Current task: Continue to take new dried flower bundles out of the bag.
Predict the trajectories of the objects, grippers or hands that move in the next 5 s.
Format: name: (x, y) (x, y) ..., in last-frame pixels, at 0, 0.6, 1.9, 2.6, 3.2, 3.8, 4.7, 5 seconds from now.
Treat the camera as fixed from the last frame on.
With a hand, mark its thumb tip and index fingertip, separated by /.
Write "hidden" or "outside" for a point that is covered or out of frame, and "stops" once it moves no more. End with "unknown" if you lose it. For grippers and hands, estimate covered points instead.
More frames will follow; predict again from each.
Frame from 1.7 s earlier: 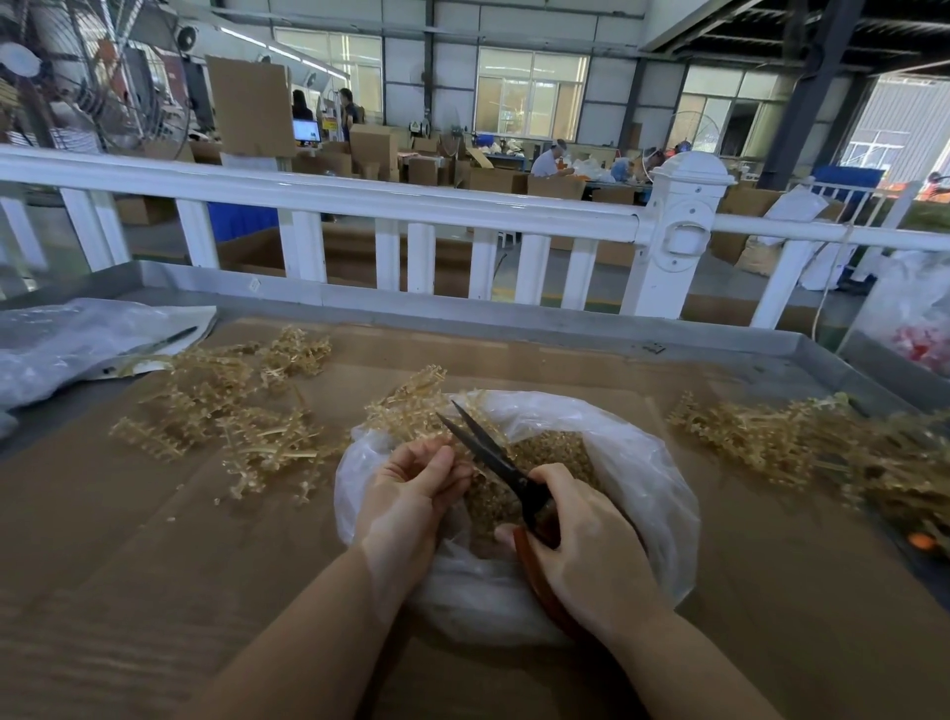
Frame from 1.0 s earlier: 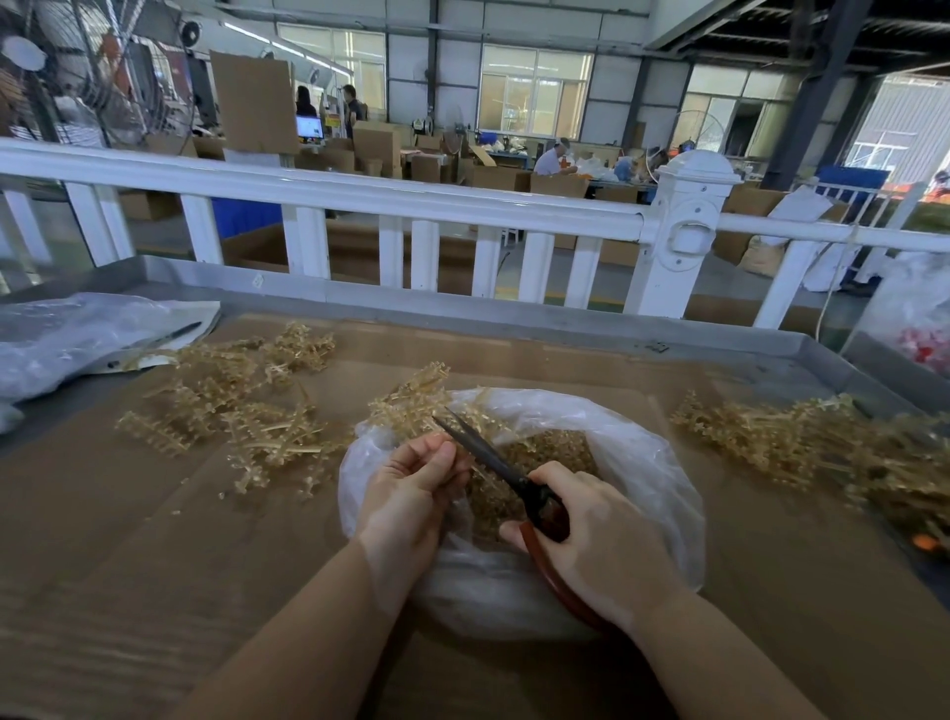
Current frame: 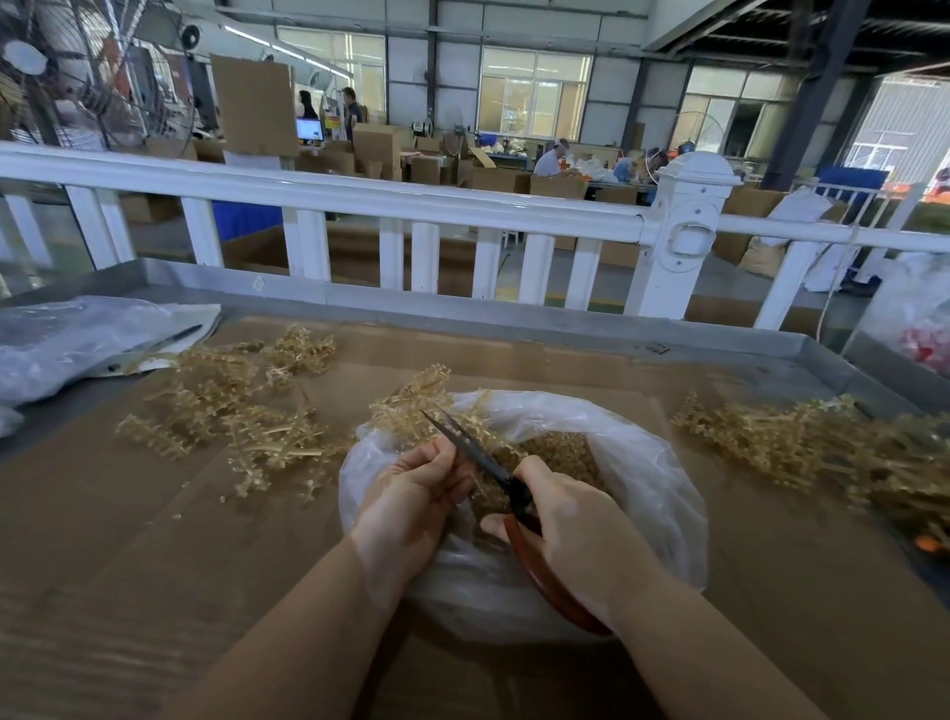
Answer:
golden dried flower sprig: (468, 462) (467, 464) (471, 472) (475, 475) (478, 477) stops
left hand: (458, 446)/(457, 446) (460, 450)/(457, 451) (470, 451)/(473, 462) (472, 453)/(476, 462) (474, 458)/(479, 461) (483, 465)/(481, 469) stops
right hand: (477, 515)/(508, 483) (482, 510)/(510, 484) (485, 522)/(521, 501) (485, 530)/(522, 507) (483, 513)/(521, 493) stops

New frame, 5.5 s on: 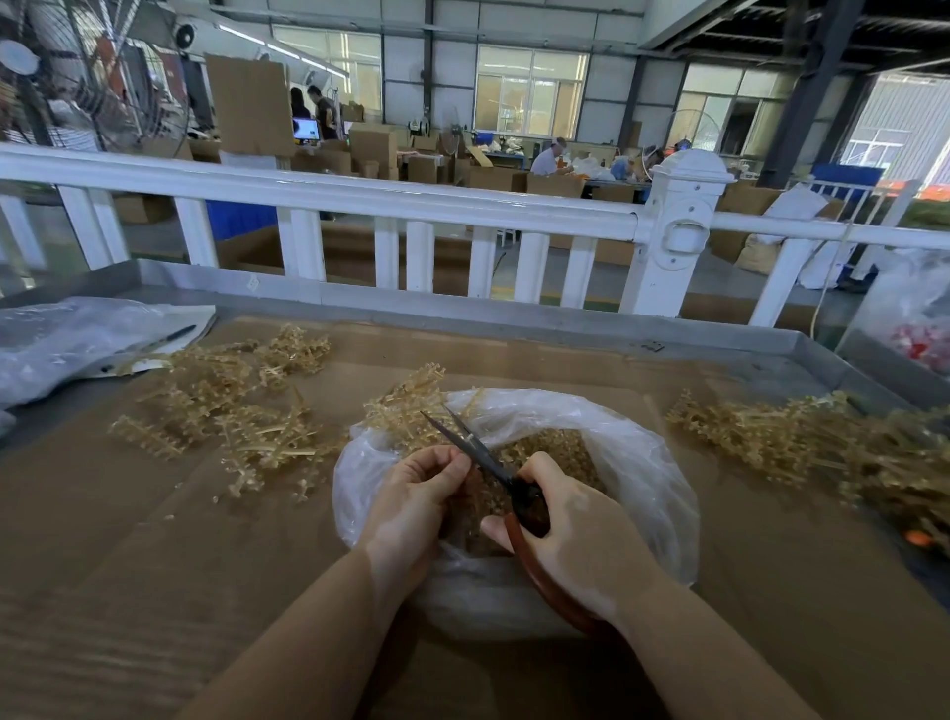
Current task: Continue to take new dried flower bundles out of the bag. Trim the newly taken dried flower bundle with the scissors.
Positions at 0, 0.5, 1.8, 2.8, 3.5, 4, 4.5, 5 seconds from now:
black scissors with red-brown handles: (520, 491) (525, 488) (560, 470) (544, 481) stops
golden dried flower sprig: (473, 475) (478, 477) (463, 453) (279, 436) (288, 442) stops
golden dried flower sprig: (408, 414) (408, 414) (408, 414) (408, 414) (418, 420) (419, 420) (425, 420) (438, 421)
left hand: (473, 463)/(471, 466) (477, 468)/(476, 470) (424, 419)/(440, 421) (347, 434)/(284, 402) (459, 462)/(419, 407) (445, 442)/(432, 427) (429, 436)/(427, 428) (420, 411)/(433, 403)
right hand: (480, 518)/(513, 491) (482, 506)/(517, 489) (520, 487)/(556, 464) (511, 498)/(539, 469) stops

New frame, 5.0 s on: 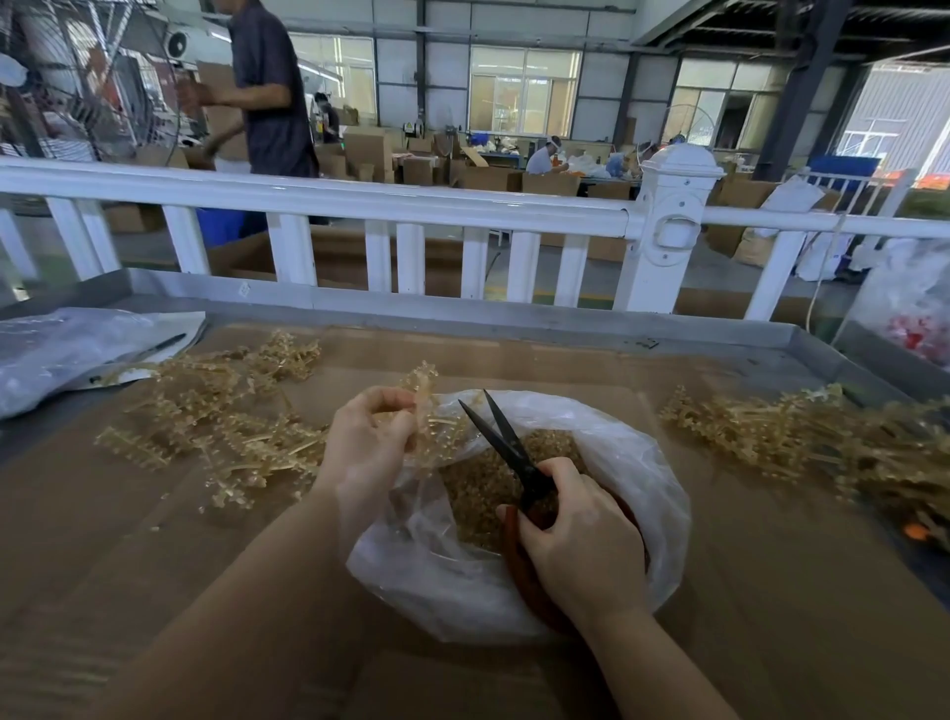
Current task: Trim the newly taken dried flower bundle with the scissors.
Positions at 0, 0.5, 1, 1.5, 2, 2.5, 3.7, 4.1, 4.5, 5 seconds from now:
golden dried flower sprig: (422, 425) (392, 404) (430, 432) (426, 434) (413, 423) (406, 424) (416, 426) (407, 407) (404, 410) (413, 415)
left hand: (408, 414)/(421, 406) (374, 403)/(382, 392) (433, 430)/(445, 399) (437, 399)/(421, 402) (385, 382)/(395, 400) (470, 441)/(436, 444) (454, 430)/(447, 421) (438, 414)/(407, 418) (443, 421)/(407, 421) (450, 427)/(420, 428)
right hand: (503, 503)/(526, 470) (503, 502)/(527, 473) (504, 502)/(530, 471) (508, 502)/(536, 470) (508, 503)/(537, 469) (509, 502)/(536, 470) (498, 508)/(537, 470) (486, 518)/(515, 475) (491, 519)/(514, 488) (493, 498)/(518, 488)

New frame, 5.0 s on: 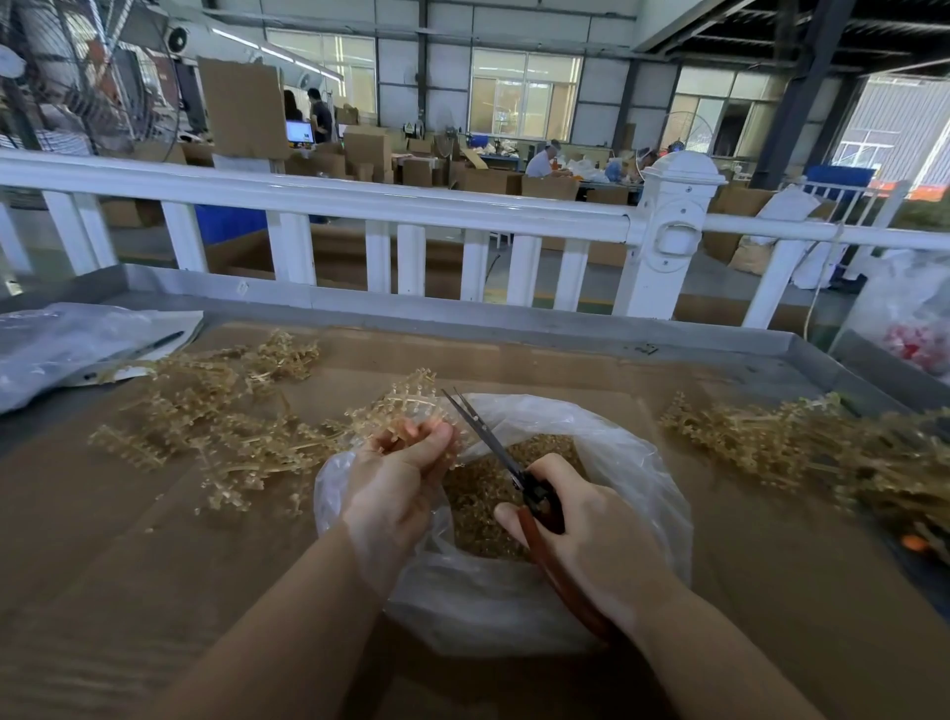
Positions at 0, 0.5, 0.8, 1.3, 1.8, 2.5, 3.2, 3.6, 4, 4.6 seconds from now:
left hand: (449, 432)/(420, 432) (459, 435)/(447, 428) (456, 438)/(424, 441) (452, 440)/(427, 425) (453, 432)/(418, 434) (462, 439)/(424, 433) (457, 442)/(421, 435) (466, 446)/(433, 437) (464, 441)/(451, 424) (469, 452)/(464, 437)
right hand: (493, 505)/(517, 495) (503, 507)/(517, 495) (484, 517)/(515, 503) (475, 518)/(509, 501) (481, 508)/(518, 504) (491, 504)/(520, 509) (480, 515)/(514, 504) (482, 507)/(521, 508) stops

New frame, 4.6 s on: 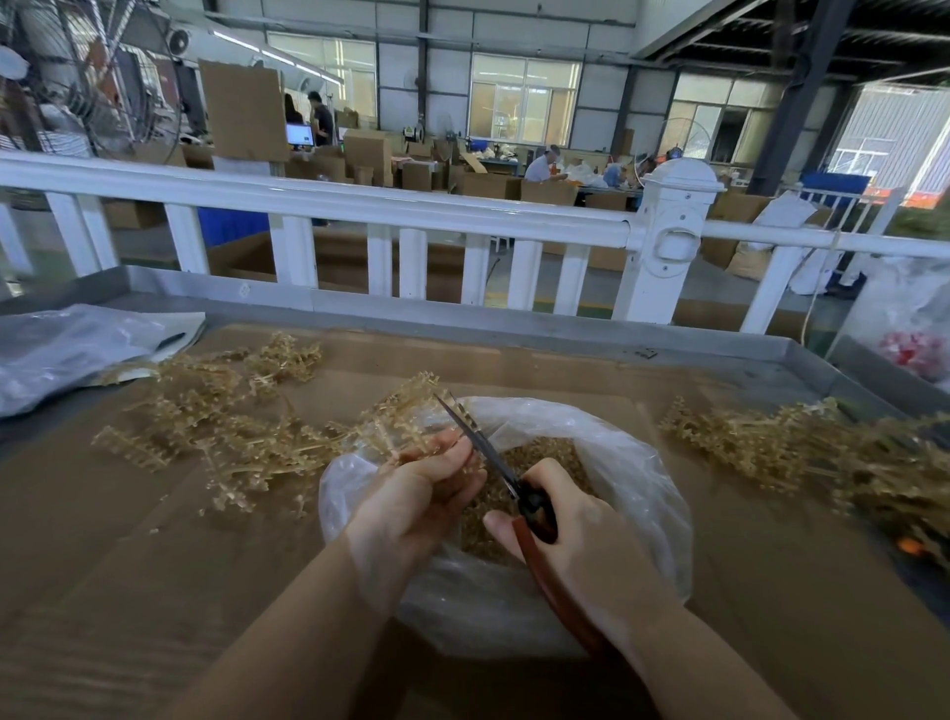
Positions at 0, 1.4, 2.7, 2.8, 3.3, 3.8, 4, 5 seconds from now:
golden dried flower sprig: (422, 438) (428, 444) (432, 453) (432, 452) (444, 449) (445, 459) (442, 461) (413, 454)
left hand: (473, 454)/(468, 439) (479, 463)/(472, 453) (478, 482)/(475, 474) (479, 479)/(476, 470) (462, 476)/(469, 458) (481, 472)/(478, 472) (484, 481)/(475, 466) (450, 476)/(449, 462)
right hand: (486, 509)/(519, 505) (481, 507)/(518, 505) (488, 511)/(527, 521) (490, 510)/(529, 519) (492, 503)/(533, 513) (494, 513)/(518, 504) (498, 512)/(515, 500) (475, 549)/(509, 525)

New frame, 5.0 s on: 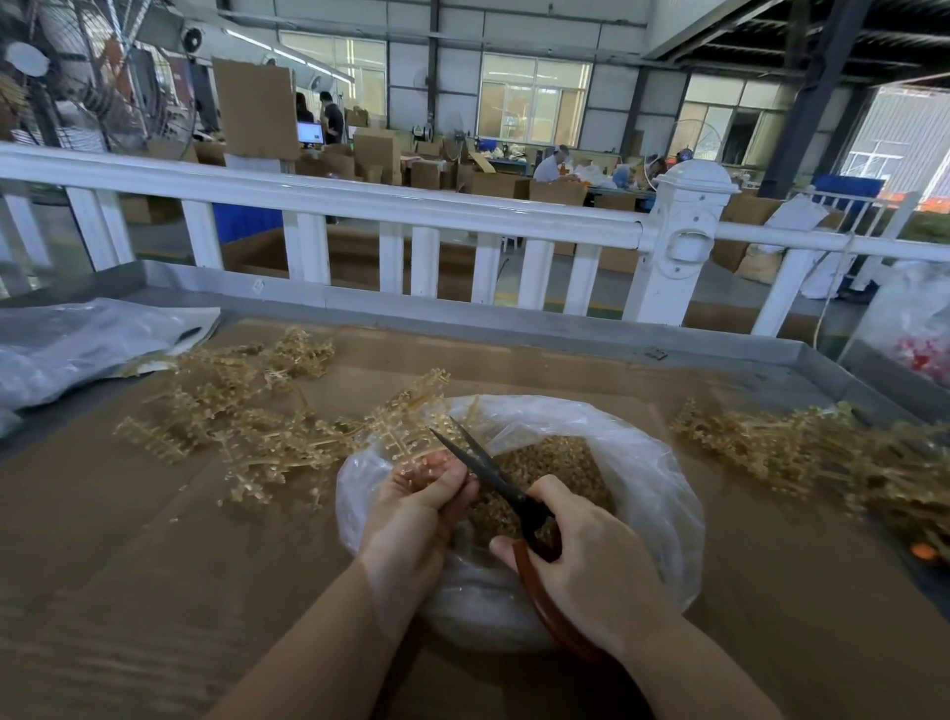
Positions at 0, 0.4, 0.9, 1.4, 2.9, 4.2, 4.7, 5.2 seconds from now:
right hand: (488, 545)/(521, 521) (486, 544)/(523, 523) (493, 542)/(531, 526) (489, 550)/(521, 528) (492, 533)/(534, 522) (485, 545)/(514, 509) (479, 545)/(513, 503) (466, 527)/(502, 501)

